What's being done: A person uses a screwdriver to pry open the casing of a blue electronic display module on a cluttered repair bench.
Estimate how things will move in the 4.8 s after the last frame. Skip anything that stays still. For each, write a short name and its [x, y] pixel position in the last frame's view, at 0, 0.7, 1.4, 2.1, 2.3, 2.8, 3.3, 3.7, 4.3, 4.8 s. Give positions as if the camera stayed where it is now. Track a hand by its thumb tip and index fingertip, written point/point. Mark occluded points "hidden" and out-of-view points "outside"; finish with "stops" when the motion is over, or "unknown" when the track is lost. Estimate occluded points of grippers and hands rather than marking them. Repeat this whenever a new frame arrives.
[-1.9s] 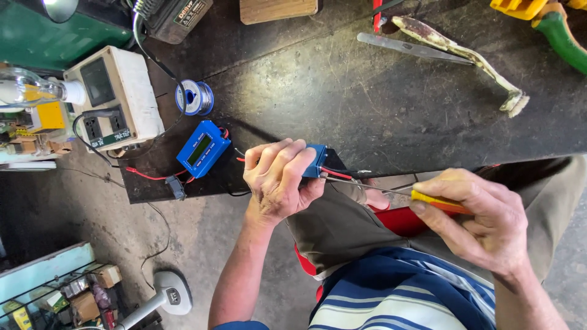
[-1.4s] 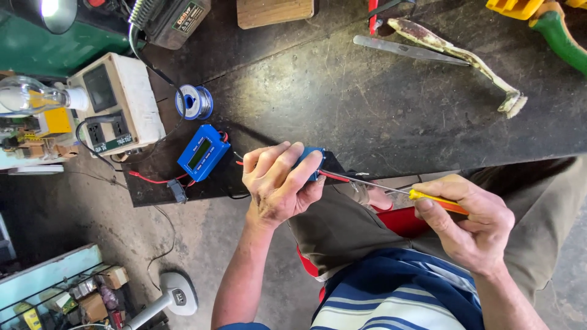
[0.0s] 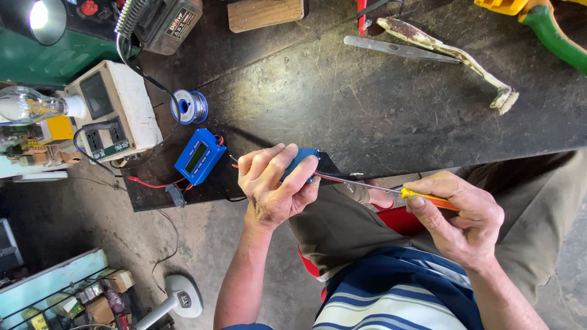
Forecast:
yellow and red handled screwdriver: [402, 192] [408, 188] [410, 181] [412, 176] [418, 176] [419, 162] [419, 166] [419, 183] [419, 191] [420, 190]
left hand: [311, 170]/[316, 163] [314, 172]/[313, 159] [315, 176]/[309, 156] [313, 177]/[307, 155] [309, 181]/[307, 156] [308, 178]/[305, 156] [304, 180]/[308, 163] [355, 201]/[317, 178] [350, 198]/[316, 180] [345, 192]/[316, 184]
right hand: [412, 200]/[411, 186] [433, 198]/[457, 182] [434, 192]/[461, 173] [455, 171]/[435, 166] [428, 189]/[440, 174] [416, 170]/[417, 155] [420, 174]/[431, 161] [422, 181]/[423, 172] [432, 205]/[438, 192] [436, 184]/[438, 203]

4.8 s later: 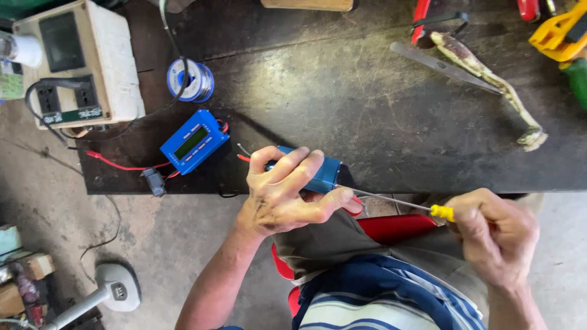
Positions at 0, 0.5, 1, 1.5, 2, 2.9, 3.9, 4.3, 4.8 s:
blue metal module with red and black wires: [305, 170] [313, 173] [331, 167] [331, 146] [321, 147] [352, 159] [335, 162] [336, 160] [337, 158]
yellow and red handled screwdriver: [429, 210] [422, 205] [451, 147] [442, 121] stops
long screwdriver with dark amber handle: hidden hidden hidden hidden outside hidden [439, 226] [453, 229] [466, 246]
left hand: [371, 206]/[346, 195] [336, 186]/[348, 195] [353, 188]/[351, 172] [342, 166]/[346, 149] [342, 172]/[332, 137] [382, 189]/[380, 139] [368, 195]/[364, 143] [369, 194]/[364, 140] [369, 192]/[361, 135]
right hand: [460, 209]/[449, 225] [461, 227]/[452, 204] [462, 174]/[486, 170] outside outside unknown

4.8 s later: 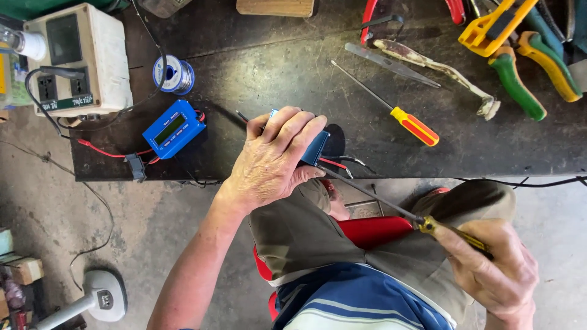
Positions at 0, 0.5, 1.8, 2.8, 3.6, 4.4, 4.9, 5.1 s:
long screwdriver with dark amber handle: [408, 216] [406, 214] [405, 214] [404, 215] [408, 211] [410, 200] [400, 204] [403, 200]
left hand: [327, 172]/[320, 120] [327, 170]/[321, 118] [309, 162]/[324, 120] [312, 161]/[322, 121] [318, 162]/[322, 121] [309, 164]/[325, 122] stops
right hand: [454, 232]/[442, 231] [431, 242]/[441, 221] [422, 251]/[438, 222] [435, 237]/[433, 229] [420, 244]/[441, 214] [422, 218]/[438, 207] [404, 234]/[423, 208] [410, 226]/[421, 210]

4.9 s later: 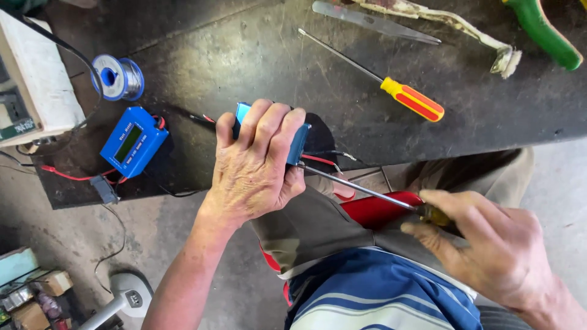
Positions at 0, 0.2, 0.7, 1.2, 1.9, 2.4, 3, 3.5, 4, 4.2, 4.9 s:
long screwdriver with dark amber handle: [399, 204] [402, 203] [407, 196] [393, 212] [392, 208] [396, 212] [390, 221] [388, 226] [382, 221] [381, 223] [403, 202]
left hand: [290, 163]/[298, 111] [289, 162]/[298, 111] [313, 177]/[299, 115] [321, 180]/[299, 114] [320, 181]/[299, 115] [325, 179]/[299, 117] [324, 174]/[298, 123] [321, 178]/[296, 124] [330, 178]/[293, 124] [323, 176]/[294, 126] [325, 179]/[297, 127]
right hand: [409, 226]/[428, 195] [414, 217]/[425, 200] [420, 213]/[425, 200] [401, 224]/[409, 213] [426, 209]/[410, 208] [414, 242]/[424, 216] [402, 251]/[415, 220] [404, 249]/[403, 232] [391, 238]/[408, 225] [391, 241]/[407, 224] [406, 217]/[433, 209]

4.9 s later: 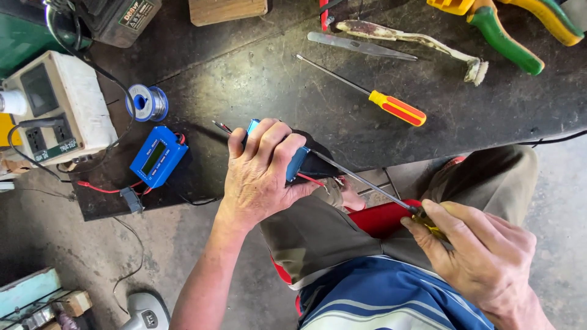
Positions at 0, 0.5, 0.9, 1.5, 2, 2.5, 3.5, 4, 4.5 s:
left hand: [325, 182]/[299, 137] [324, 182]/[300, 137] [326, 181]/[300, 136] [322, 183]/[300, 136] [324, 180]/[299, 138] [324, 184]/[300, 141] [310, 184]/[298, 145] [326, 187]/[296, 147] [325, 189]/[303, 149]
right hand: [403, 217]/[427, 208] [422, 204]/[427, 211] [415, 215]/[431, 206] [413, 213]/[428, 206] [411, 213]/[424, 211] [411, 236]/[421, 207] [406, 223]/[420, 211] [410, 222]/[424, 208] [395, 215]/[405, 200]

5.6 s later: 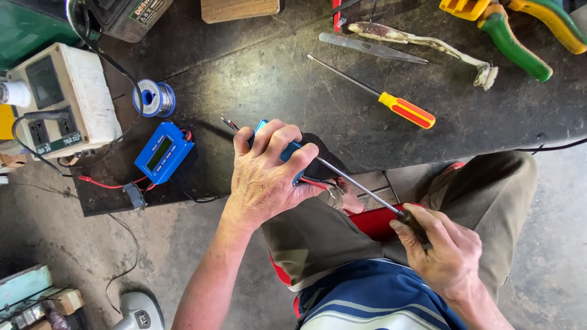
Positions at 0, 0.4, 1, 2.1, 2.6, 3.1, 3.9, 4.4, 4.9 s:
blue metal module with red and black wires: [280, 152] [279, 151] [280, 149] [280, 148] [279, 150] [279, 149] [278, 147] [279, 149] [265, 156]
long screwdriver with dark amber handle: [389, 206] [388, 205] [397, 210] [398, 214] [406, 210] [397, 217] [405, 218] [404, 212] [427, 232]
left hand: [333, 187]/[311, 148] [333, 186]/[312, 150] [331, 188]/[311, 148] [341, 201]/[305, 146] [333, 191]/[304, 147] [335, 201]/[303, 146] [335, 193]/[302, 146] [323, 189]/[305, 148] [290, 140]/[252, 104]
right hand: [396, 221]/[410, 208] [397, 216]/[408, 206] [405, 222]/[422, 212] [409, 236]/[416, 230] [413, 230]/[434, 214] [398, 242]/[418, 226] [410, 231]/[429, 225] [410, 226]/[428, 216] [439, 260]/[451, 239]

